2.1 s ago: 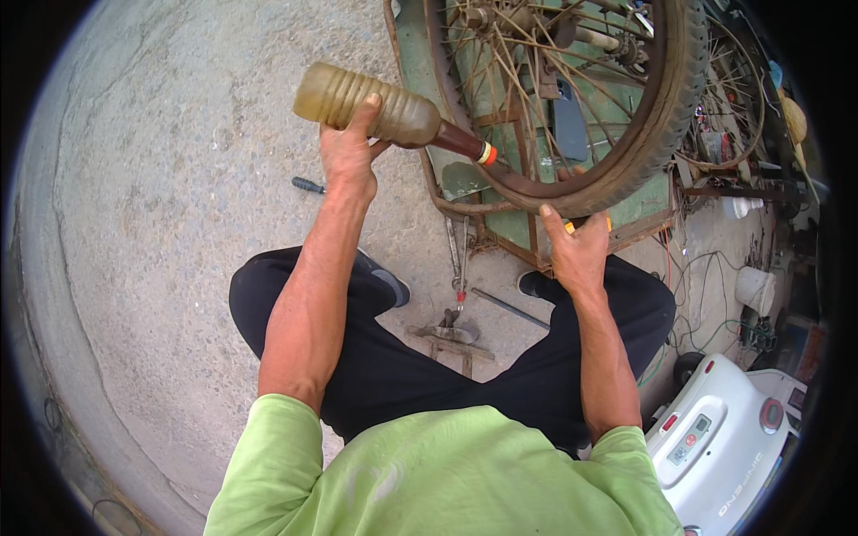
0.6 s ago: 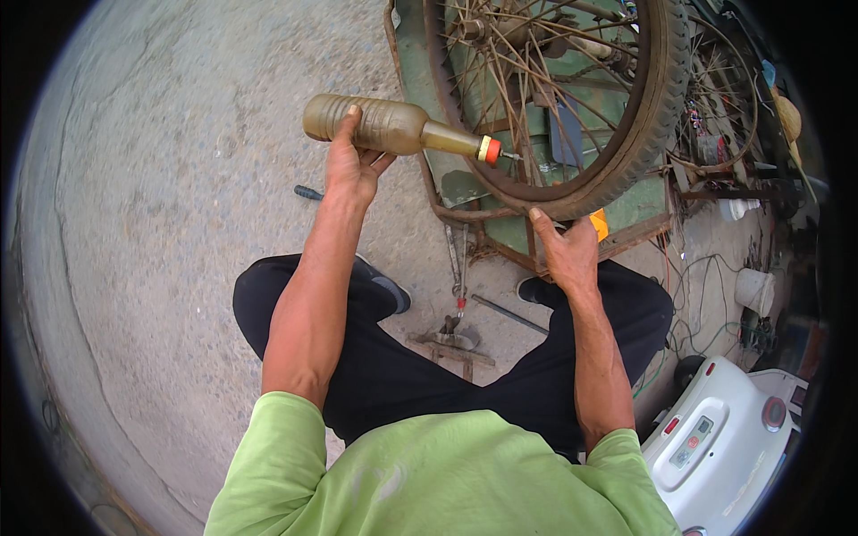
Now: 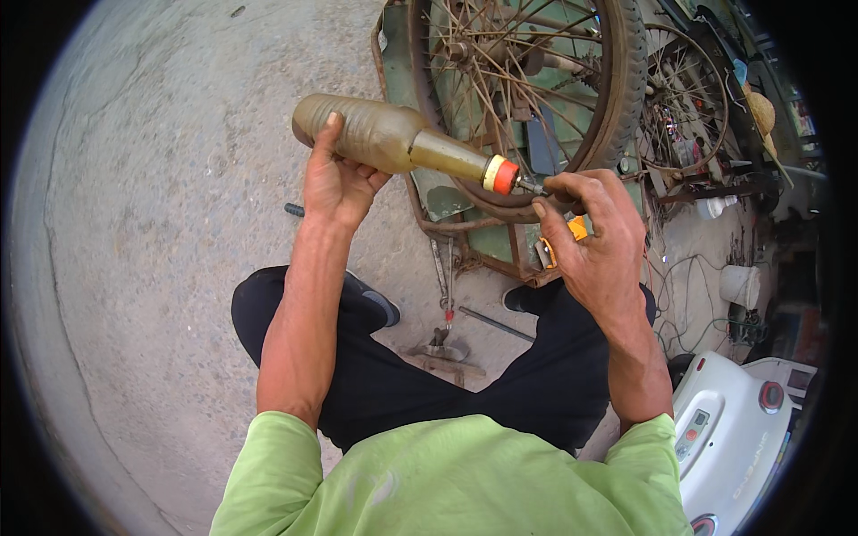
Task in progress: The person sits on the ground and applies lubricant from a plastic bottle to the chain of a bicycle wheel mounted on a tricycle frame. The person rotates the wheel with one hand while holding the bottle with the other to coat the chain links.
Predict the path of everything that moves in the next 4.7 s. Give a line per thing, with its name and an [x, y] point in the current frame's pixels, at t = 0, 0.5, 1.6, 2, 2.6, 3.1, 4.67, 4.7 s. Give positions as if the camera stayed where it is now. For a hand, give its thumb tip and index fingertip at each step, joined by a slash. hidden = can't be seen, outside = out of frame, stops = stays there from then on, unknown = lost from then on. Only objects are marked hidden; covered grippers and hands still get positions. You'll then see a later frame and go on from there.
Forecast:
left hand: [333, 115]/[358, 122] [333, 114]/[359, 117] [366, 133]/[373, 134] [359, 130]/[365, 134] [371, 133]/[370, 135] [373, 129]/[364, 129] stops
right hand: [543, 211]/[557, 183] [541, 205]/[552, 188] [600, 57]/[637, 40] outside outside outside outside outside

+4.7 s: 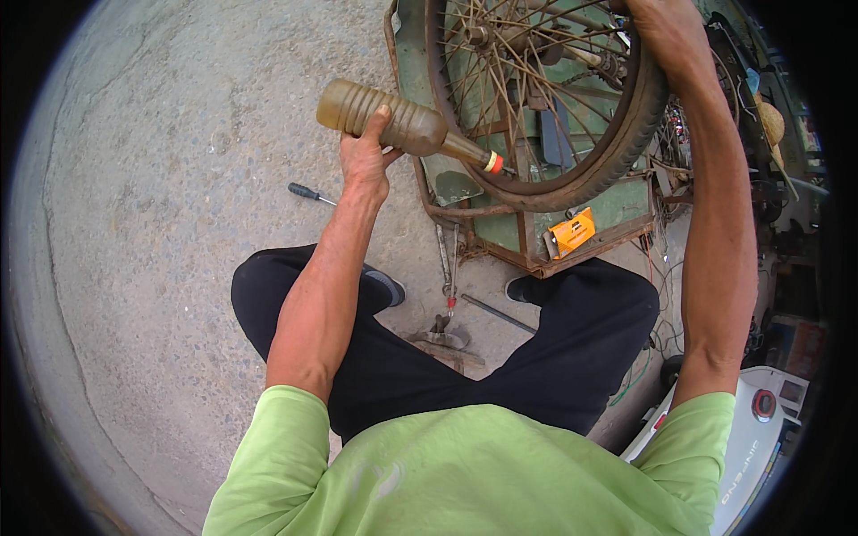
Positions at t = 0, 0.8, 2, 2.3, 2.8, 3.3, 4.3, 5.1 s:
right hand: outside outside [628, 24]/[667, 0] [622, 44]/[670, 29] [619, 60]/[669, 48] [620, 63]/[670, 49] [614, 86]/[664, 65] [614, 87]/[668, 67]

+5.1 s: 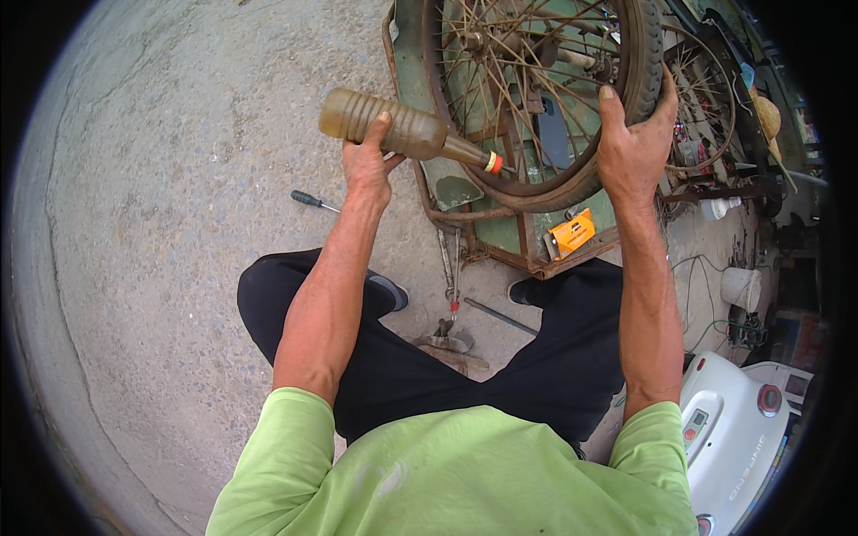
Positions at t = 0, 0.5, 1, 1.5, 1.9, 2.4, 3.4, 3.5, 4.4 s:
right hand: [605, 86]/[658, 64] [598, 118]/[656, 102] [597, 118]/[653, 103] [594, 122]/[649, 104] [584, 141]/[632, 122] [614, 34]/[658, 25] [613, 55]/[661, 41] [611, 63]/[662, 43] [608, 70]/[662, 51]

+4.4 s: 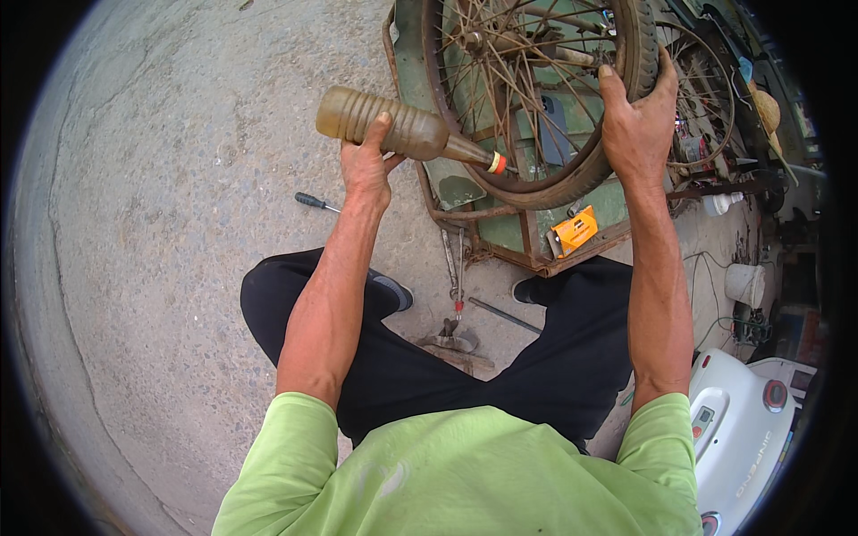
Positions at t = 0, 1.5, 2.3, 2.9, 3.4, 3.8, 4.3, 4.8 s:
right hand: [604, 66]/[657, 46] [601, 83]/[651, 62] [600, 92]/[655, 69] [596, 109]/[654, 92] [594, 115]/[653, 96] [596, 116]/[649, 95] [595, 119]/[651, 99] [593, 122]/[648, 104]

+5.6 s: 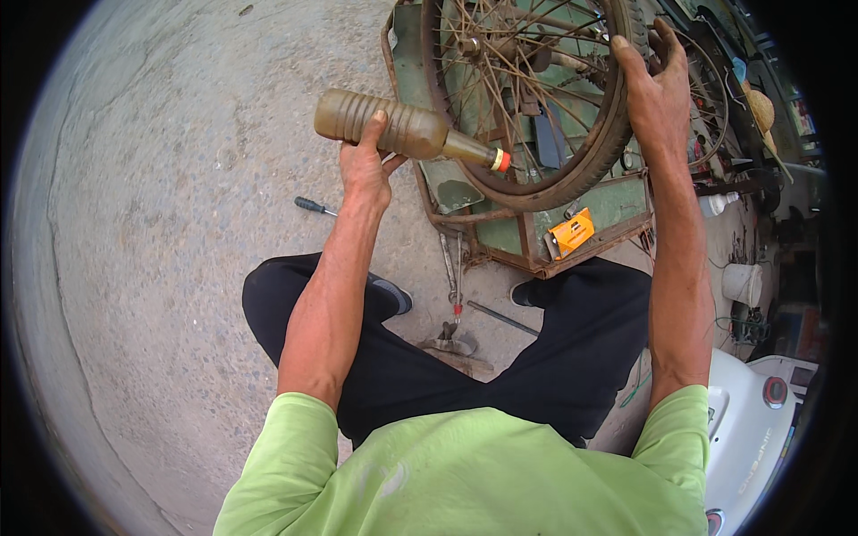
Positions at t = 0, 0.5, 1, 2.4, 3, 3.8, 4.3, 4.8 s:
right hand: [621, 40]/[655, 26] [606, 1]/[622, 3] [611, 14]/[631, 3] [605, 30]/[623, 30] [603, 35]/[626, 30] [604, 38]/[622, 31] [604, 50]/[629, 39] [602, 64]/[629, 50]

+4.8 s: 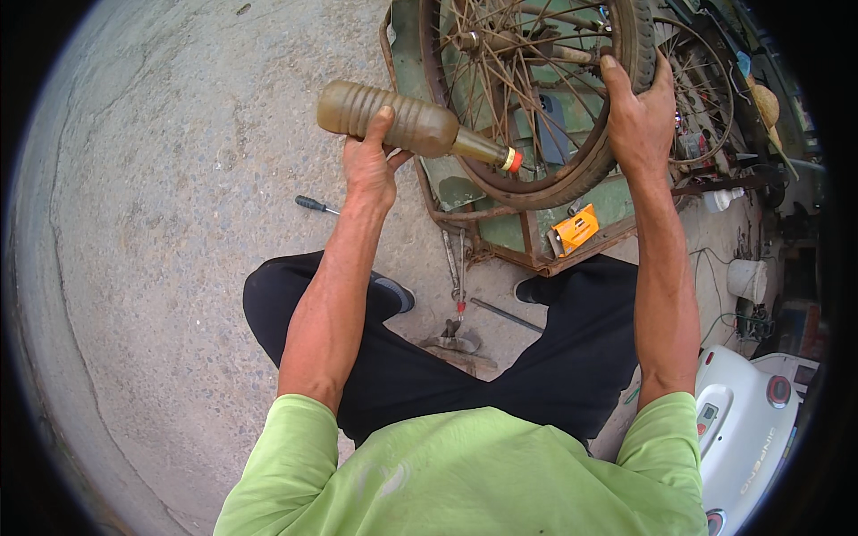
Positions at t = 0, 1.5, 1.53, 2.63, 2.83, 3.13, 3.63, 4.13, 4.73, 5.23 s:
right hand: [606, 58]/[634, 44] [601, 73]/[639, 58] [601, 73]/[640, 58] [594, 106]/[636, 90] [593, 108]/[633, 92] [594, 110]/[633, 93] [585, 145]/[631, 123] outside outside outside

